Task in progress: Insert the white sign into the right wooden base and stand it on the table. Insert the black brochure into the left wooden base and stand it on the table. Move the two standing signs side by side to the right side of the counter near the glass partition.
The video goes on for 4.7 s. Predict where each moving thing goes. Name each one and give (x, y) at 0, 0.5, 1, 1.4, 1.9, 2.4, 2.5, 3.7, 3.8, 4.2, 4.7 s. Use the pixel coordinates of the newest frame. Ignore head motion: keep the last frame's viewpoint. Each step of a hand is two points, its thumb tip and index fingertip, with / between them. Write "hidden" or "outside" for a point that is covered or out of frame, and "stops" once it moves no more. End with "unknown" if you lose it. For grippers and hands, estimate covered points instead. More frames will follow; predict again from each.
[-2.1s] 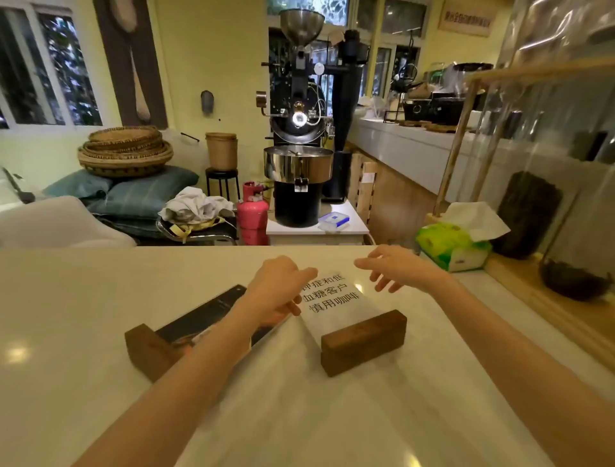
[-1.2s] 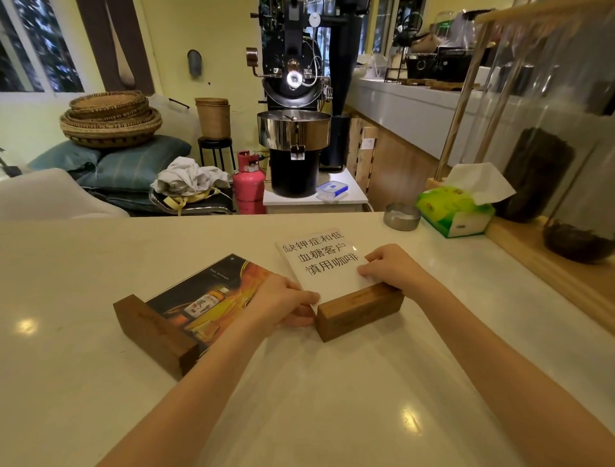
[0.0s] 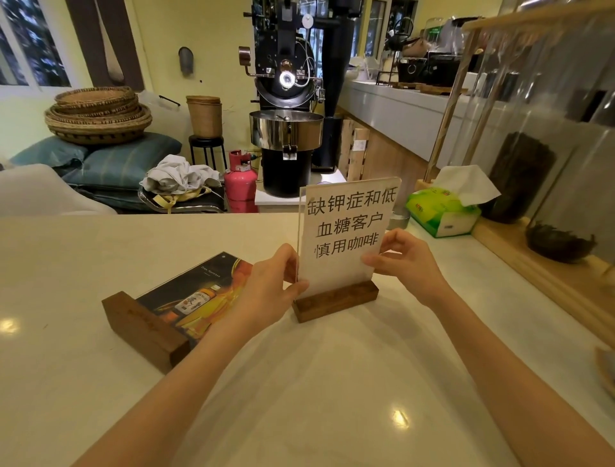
black and orange brochure with wooden base: (188, 306) (188, 306) (188, 306) (178, 312) (189, 290) (196, 259) (195, 257) (191, 266) (200, 263) (203, 264) (221, 256)
left hand: (308, 279)/(302, 266) (286, 266)/(287, 257) (180, 271)/(185, 264) (165, 290)/(174, 285) (173, 284)/(176, 267) (185, 268)/(183, 231) (187, 268)/(183, 227) (193, 281)/(186, 242) (201, 287)/(187, 239) (211, 306)/(173, 236) (231, 294)/(199, 226)
right hand: (363, 257)/(373, 246) (357, 232)/(368, 237) (227, 317)/(232, 331) (209, 325)/(201, 327) (218, 309)/(221, 303) (231, 284)/(240, 266) (234, 284)/(241, 266) (249, 301)/(254, 274) (282, 290)/(282, 278) (360, 273)/(374, 244) (369, 269)/(365, 239)

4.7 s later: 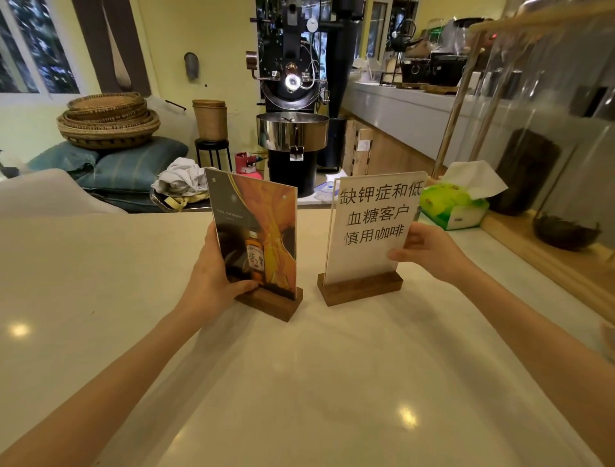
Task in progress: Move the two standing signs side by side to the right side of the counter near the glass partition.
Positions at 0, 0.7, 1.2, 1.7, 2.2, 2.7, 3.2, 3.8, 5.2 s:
white text sign with wooden base: (372, 237) (492, 236) (557, 244) (593, 254) (603, 254) stops
black and orange brochure with wooden base: (258, 244) (375, 214) (453, 209) (493, 211) (513, 211) (515, 213) (523, 208) (527, 206) (541, 200)
left hand: (262, 281)/(232, 219) (372, 246)/(353, 192) (443, 239)/(427, 190) (479, 242)/(469, 187) (496, 243)/(487, 187) (499, 246)/(483, 221) (508, 250)/(497, 248) (509, 245)/(496, 234) (557, 276)/(555, 270)
right hand: (389, 258)/(384, 230) (510, 259)/(507, 232) (578, 276)/(582, 253) (614, 286)/outside outside outside (554, 171)/(563, 183) (560, 166)/(555, 177) outside/(614, 184)

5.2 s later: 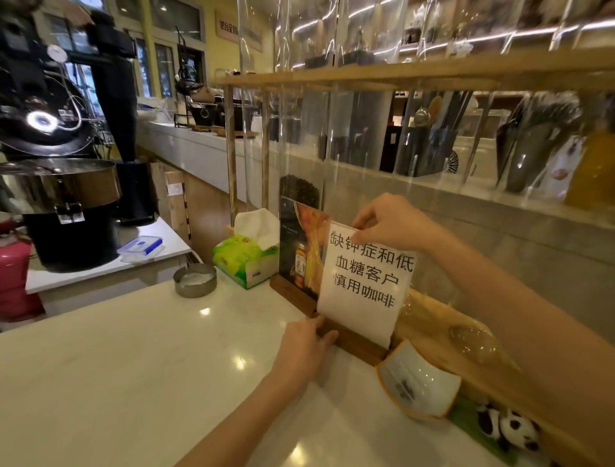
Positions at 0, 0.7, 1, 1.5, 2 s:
left hand: (336, 324)/(335, 314) (361, 344)/(359, 343) (360, 342)/(358, 344) (297, 306)/(297, 288) (302, 310)/(301, 290)
right hand: (348, 238)/(347, 231) (355, 234)/(355, 228) (356, 233)/(354, 229) (316, 215)/(333, 223) (310, 215)/(308, 205)

